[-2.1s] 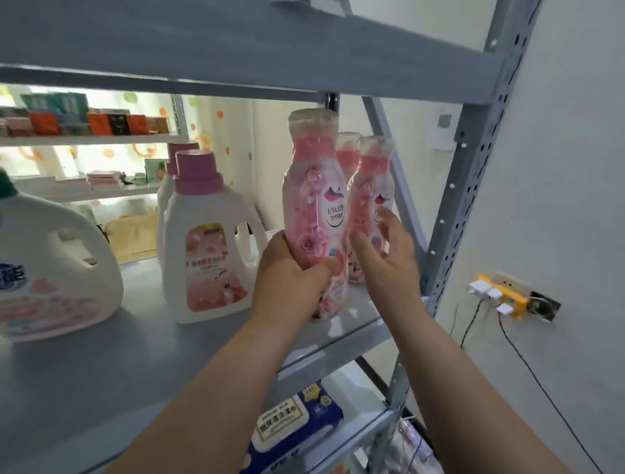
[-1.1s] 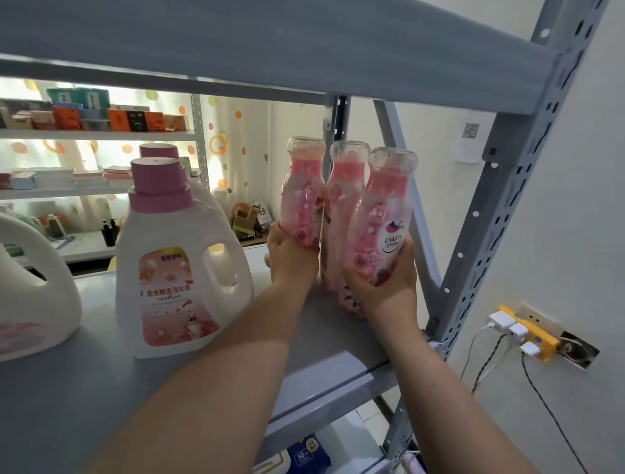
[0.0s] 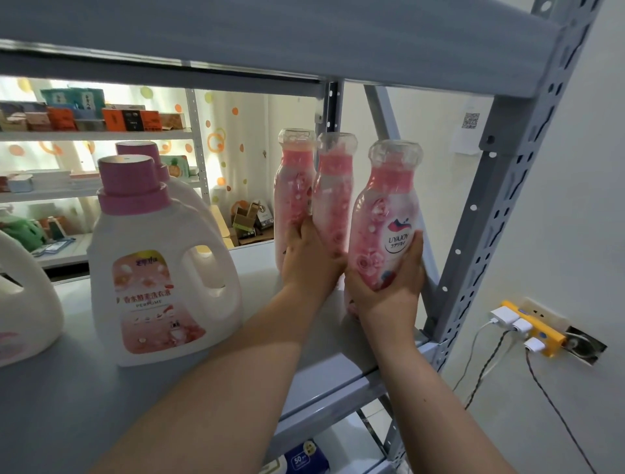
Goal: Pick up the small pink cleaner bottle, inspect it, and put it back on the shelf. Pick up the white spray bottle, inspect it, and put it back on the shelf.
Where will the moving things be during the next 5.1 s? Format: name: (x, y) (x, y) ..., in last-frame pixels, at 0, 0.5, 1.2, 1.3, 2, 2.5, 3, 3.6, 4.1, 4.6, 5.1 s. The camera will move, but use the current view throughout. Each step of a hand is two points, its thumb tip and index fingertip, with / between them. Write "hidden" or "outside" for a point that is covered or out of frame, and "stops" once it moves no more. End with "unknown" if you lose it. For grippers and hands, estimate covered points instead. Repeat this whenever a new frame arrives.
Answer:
pink bottle with clear cap: (384, 232) (371, 232) (340, 253) (340, 253) hidden hidden hidden hidden hidden hidden hidden
pink bottle with clear cap: (332, 210) (326, 216) (293, 235) (293, 235) hidden hidden hidden hidden hidden hidden hidden
left hand: (349, 253)/(305, 217) (328, 255)/(299, 224) outside outside unknown
right hand: (349, 269)/(418, 230) (337, 264)/(399, 231) outside/(220, 434) outside outside unknown

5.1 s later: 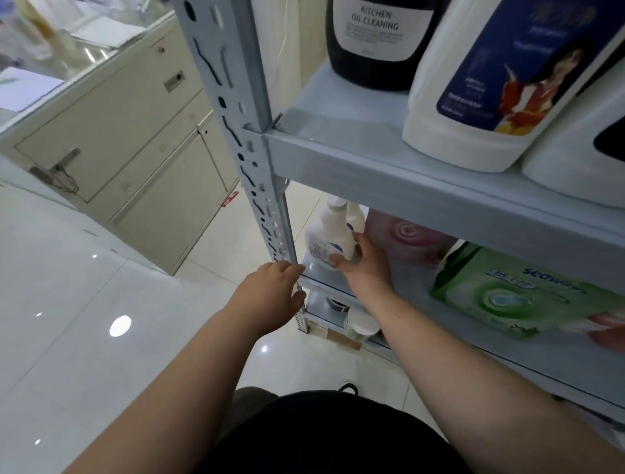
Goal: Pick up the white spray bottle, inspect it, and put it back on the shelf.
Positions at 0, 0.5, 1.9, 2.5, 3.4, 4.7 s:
white spray bottle: (330, 237) (331, 281) (455, 426) outside (523, 471) (401, 275)
left hand: (303, 286)/(303, 259) (301, 298)/(307, 266) (444, 451)/(452, 457) (464, 465)/(494, 446) outside (350, 219)/(341, 200)
right hand: (328, 253)/(341, 237) (333, 297)/(343, 288) (498, 441)/(482, 425) outside (567, 453)/(511, 441) (393, 277)/(421, 256)

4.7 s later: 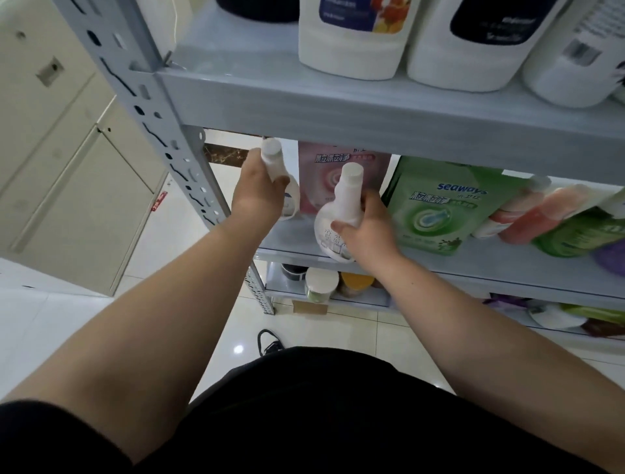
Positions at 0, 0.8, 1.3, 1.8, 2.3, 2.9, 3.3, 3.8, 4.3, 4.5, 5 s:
white spray bottle: (341, 220) (267, 185) (268, 177) stops
white spray bottle: (281, 186) (245, 252) (293, 295) (373, 323) (342, 351) (270, 338) (253, 346) (263, 335) (215, 326) (246, 321) (273, 348)
left hand: (281, 175)/(268, 159) (250, 236)/(232, 215) (289, 239)/(275, 245) (380, 344)/(350, 287) (332, 331)/(361, 316) (249, 331)/(277, 322) (261, 342)/(268, 364) (245, 313)/(260, 334) (230, 321)/(247, 342) (222, 314)/(248, 318) (262, 363)/(279, 337)
right hand: (333, 222)/(354, 198) (270, 182)/(280, 159) (291, 281)/(292, 268) (384, 292)/(368, 283) (340, 309)/(342, 293) (271, 329)/(305, 285) (302, 294)/(268, 290) (306, 272)/(304, 259) (259, 277)/(265, 251) (297, 283)/(279, 286) (303, 302)/(282, 314)

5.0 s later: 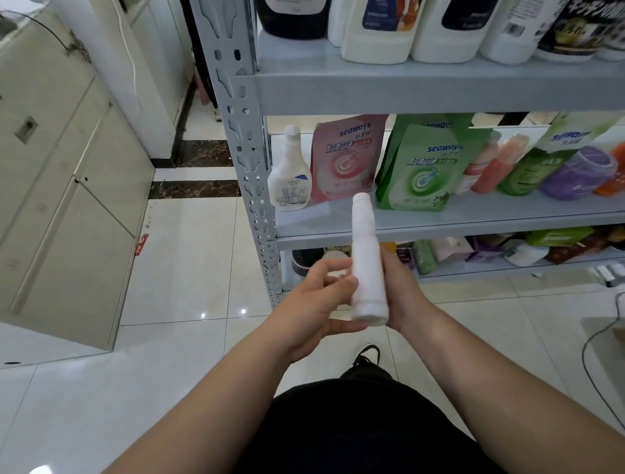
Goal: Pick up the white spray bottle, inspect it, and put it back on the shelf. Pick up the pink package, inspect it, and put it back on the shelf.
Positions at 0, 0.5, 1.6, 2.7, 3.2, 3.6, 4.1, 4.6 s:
white spray bottle: (367, 264) (350, 245) (305, 198) (292, 189) stops
pink Seaways pouch: (346, 157) (346, 157) (346, 157) (346, 157) (362, 162) (366, 168) (362, 207) (391, 257)
left hand: (357, 283)/(359, 267) (323, 274)/(337, 257) (292, 245)/(287, 220) (340, 206)/(348, 180) (338, 150)/(344, 134) (339, 171)/(350, 155) (355, 184)/(359, 179) (360, 217)/(349, 213)
right hand: (364, 244)/(349, 259) (361, 239)/(361, 215) (309, 207)/(310, 183) (371, 220)/(366, 197) (384, 209)/(373, 192) (383, 215)/(373, 201) (375, 224)/(389, 200) (407, 255)/(406, 248)

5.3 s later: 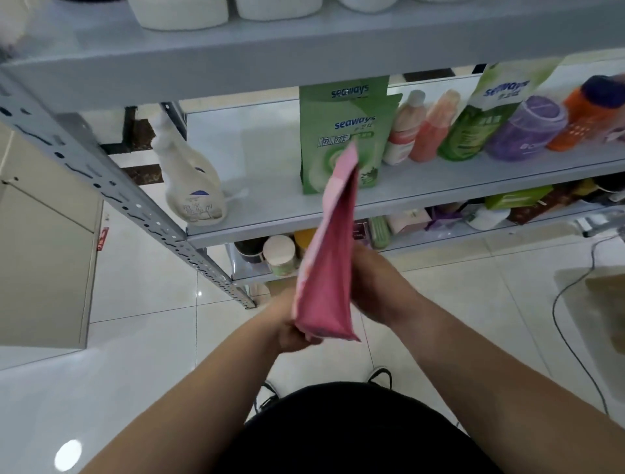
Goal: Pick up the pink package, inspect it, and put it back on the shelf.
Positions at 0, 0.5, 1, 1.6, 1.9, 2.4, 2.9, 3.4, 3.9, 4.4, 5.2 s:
pink Seaways pouch: (330, 249) (351, 233) (323, 240) (293, 238) (317, 237) (331, 238) (319, 217) (260, 189) (258, 183) (257, 177) (252, 156)
left hand: (316, 282)/(328, 299) (317, 256)/(317, 253) (286, 251)/(291, 264) (304, 269)/(313, 276) (278, 262)/(293, 264) (298, 278)/(296, 269) (294, 255)/(286, 258) (247, 222)/(227, 220) (270, 247)/(249, 216) (293, 245)/(280, 206) (291, 215)/(271, 188)
right hand: (335, 232)/(316, 254) (364, 226)/(372, 212) (342, 239)/(331, 235) (313, 260)/(314, 244) (334, 249)/(348, 230) (350, 243)/(360, 233) (345, 225)/(351, 229) (291, 194)/(285, 179) (288, 212)/(287, 193) (313, 221)/(314, 198) (318, 229)/(316, 205)

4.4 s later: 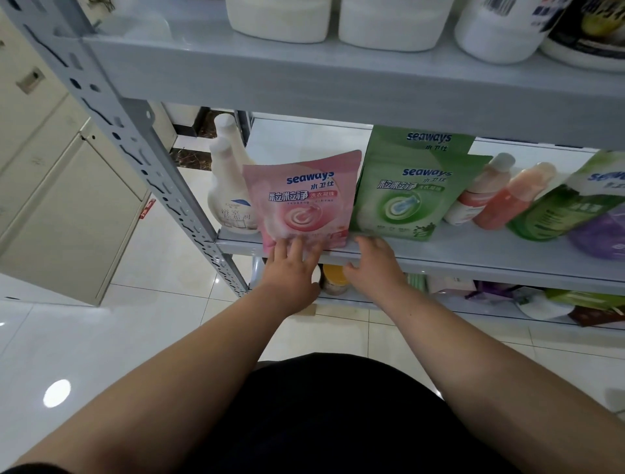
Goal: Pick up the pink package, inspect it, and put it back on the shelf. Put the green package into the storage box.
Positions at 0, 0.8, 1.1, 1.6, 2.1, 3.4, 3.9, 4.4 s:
pink Seaways pouch: (304, 203) (305, 179) (305, 175) (308, 163) stops
green Seaways pouch: (411, 196) (411, 196) (411, 196) (411, 196) (411, 196) (362, 272) (330, 331) (366, 317)
left hand: (320, 281)/(318, 236) (327, 248)/(314, 213) (324, 244)/(313, 210) (324, 248)/(314, 215) (356, 284)/(350, 262) (318, 307)/(339, 310) (306, 338)/(327, 374) (329, 324)/(326, 313)
right hand: (348, 263)/(357, 237) (351, 271)/(356, 244) (358, 266)/(363, 244) (358, 271)/(364, 243) (412, 259)/(423, 242) (399, 294)/(397, 285) (338, 367)/(351, 325) (386, 328)/(392, 317)

